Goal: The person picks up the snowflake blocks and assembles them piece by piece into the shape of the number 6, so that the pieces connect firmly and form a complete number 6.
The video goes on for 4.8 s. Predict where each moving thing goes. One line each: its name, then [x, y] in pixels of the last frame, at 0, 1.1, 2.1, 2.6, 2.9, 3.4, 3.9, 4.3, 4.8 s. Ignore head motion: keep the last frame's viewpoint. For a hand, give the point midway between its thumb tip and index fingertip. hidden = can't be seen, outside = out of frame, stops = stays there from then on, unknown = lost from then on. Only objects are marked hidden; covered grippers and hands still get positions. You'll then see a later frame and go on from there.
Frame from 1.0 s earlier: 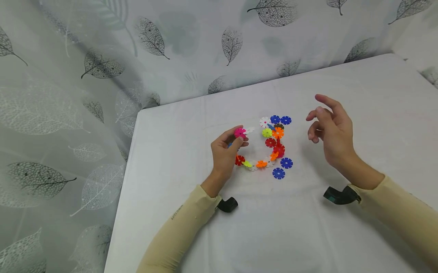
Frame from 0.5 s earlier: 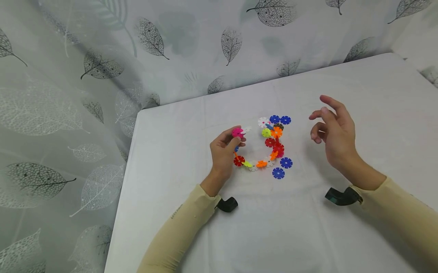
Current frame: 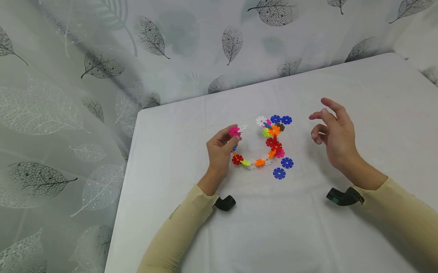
left hand: [239, 130] [237, 130] [245, 131] [249, 131] [249, 131] [250, 131] [254, 130] [258, 128] [259, 128]
right hand: [324, 104] [302, 125] [274, 128] [273, 129] [273, 129] [274, 129] [275, 128] stops

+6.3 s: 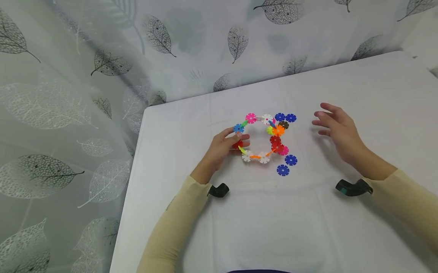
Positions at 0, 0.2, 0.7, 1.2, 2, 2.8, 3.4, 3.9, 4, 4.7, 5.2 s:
multicolored snowflake block assembly: [259, 139] [255, 142] [254, 141] [253, 140] [257, 141] [269, 141] [276, 145] stops
blue snowflake block: [291, 160] [291, 160] [291, 160] [290, 160] [286, 169] [288, 126] [281, 126] [281, 127] [280, 126] [277, 129] [276, 129]
left hand: [244, 131] [240, 131] [238, 129] [237, 131] [239, 129] [254, 132] [264, 136] stops
right hand: [321, 108] [315, 116] [299, 142] [294, 160] [289, 168] [294, 127] [284, 125] [282, 126] [281, 126] stops

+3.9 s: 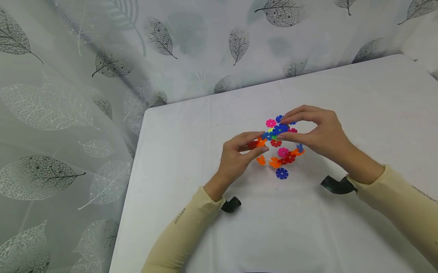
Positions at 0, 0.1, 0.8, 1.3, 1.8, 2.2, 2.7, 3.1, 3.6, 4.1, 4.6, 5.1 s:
multicolored snowflake block assembly: [277, 147] [277, 147] [276, 147] [277, 149] [274, 146] [266, 138] [266, 138] [263, 138] [261, 141] [265, 148] [273, 154] [275, 156]
blue snowflake block: [282, 130] [281, 129] [279, 132] [277, 132] [268, 128] [246, 116] [247, 116] [246, 117] [242, 122] [248, 126] [258, 128] [262, 131]
pink snowflake block: [283, 152] [283, 152] [283, 152] [283, 152] [283, 152] [283, 152] [283, 152] [283, 152] [281, 142] [279, 131] [277, 120] [270, 121]
left hand: [267, 141] [267, 140] [269, 142] [268, 140] [260, 136] [244, 125] [245, 125] [243, 127] [244, 133] [248, 134] [254, 137] [257, 140]
right hand: [283, 129] [282, 129] [282, 131] [281, 131] [290, 115] [323, 89] [302, 120] [290, 150] [286, 156] [286, 134] [282, 117] [277, 118]

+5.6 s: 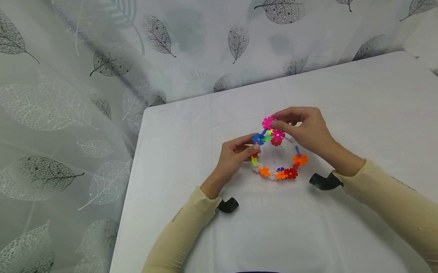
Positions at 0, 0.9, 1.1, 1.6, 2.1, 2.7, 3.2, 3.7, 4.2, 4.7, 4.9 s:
multicolored snowflake block assembly: [277, 157] [277, 157] [279, 157] [280, 156] [276, 153] [265, 151] [261, 150] [263, 150] [264, 151] [267, 152] [268, 152]
pink snowflake block: [269, 124] [266, 126] [263, 129] [265, 128] [256, 129] [242, 127] [239, 128] [241, 127] [244, 128] [249, 127] [251, 128]
brown snowflake block: [285, 126] [285, 126] [285, 126] [285, 126] [285, 126] [285, 126] [285, 126] [283, 129] [283, 132] [280, 116] [273, 116]
left hand: [260, 141] [264, 138] [266, 140] [266, 136] [259, 135] [244, 130] [241, 130] [242, 130] [244, 130] [248, 130] [250, 130]
right hand: [274, 121] [272, 125] [270, 128] [271, 126] [286, 101] [316, 85] [290, 121] [287, 130] [286, 132] [280, 114] [275, 113]

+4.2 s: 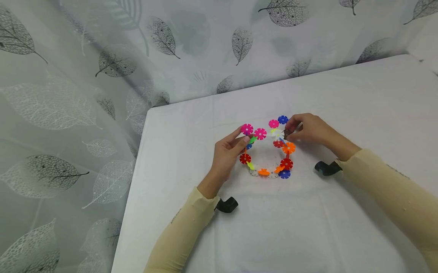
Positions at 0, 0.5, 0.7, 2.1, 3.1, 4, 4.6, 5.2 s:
multicolored snowflake block assembly: [267, 152] [270, 153] [271, 154] [275, 154] [276, 156] [276, 159] stops
pink snowflake block: [247, 130] [252, 129] [254, 129] [261, 130] [260, 133] [261, 134] [257, 134] [251, 137]
brown snowflake block: [286, 133] [283, 118] [277, 118] [269, 120] [265, 124] [267, 123] [260, 125] [253, 128]
left hand: [247, 132] [251, 131] [253, 132] [262, 133] [261, 134] [263, 133] [260, 133] [256, 134]
right hand: [289, 134] [283, 116] [278, 115] [266, 118] [265, 121] [268, 116] [291, 93] [308, 91]

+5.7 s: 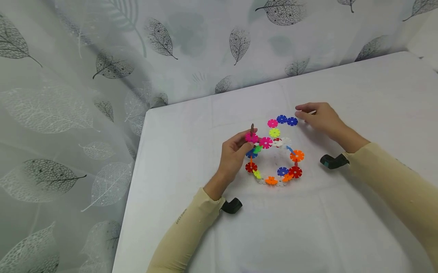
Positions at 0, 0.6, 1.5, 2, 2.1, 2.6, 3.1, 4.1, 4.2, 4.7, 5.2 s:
multicolored snowflake block assembly: [274, 162] [274, 162] [276, 162] [275, 164] [275, 164] [276, 163] [275, 163] [276, 164] [276, 163] [263, 161] [258, 161]
pink snowflake block: [252, 138] [252, 137] [254, 140] [254, 140] [254, 140] [255, 140] [254, 140] [252, 141] [250, 139] [244, 140] [238, 139]
brown snowflake block: [252, 129] [253, 129] [256, 131] [257, 132] [257, 132] [258, 132] [258, 133] [254, 135] [253, 134] [240, 131] [234, 130]
blue snowflake block: [292, 121] [291, 123] [279, 123] [264, 123] [264, 123] [262, 122] [260, 123] [255, 126] [253, 126] [238, 122] [233, 122]
left hand: [256, 136] [256, 136] [259, 135] [260, 136] [261, 136] [262, 136] [262, 136] [259, 133] [257, 131] [239, 124] [234, 124]
right hand: [298, 111] [295, 123] [283, 123] [270, 121] [269, 120] [269, 120] [266, 122] [264, 121] [265, 116] [288, 95] [289, 109]

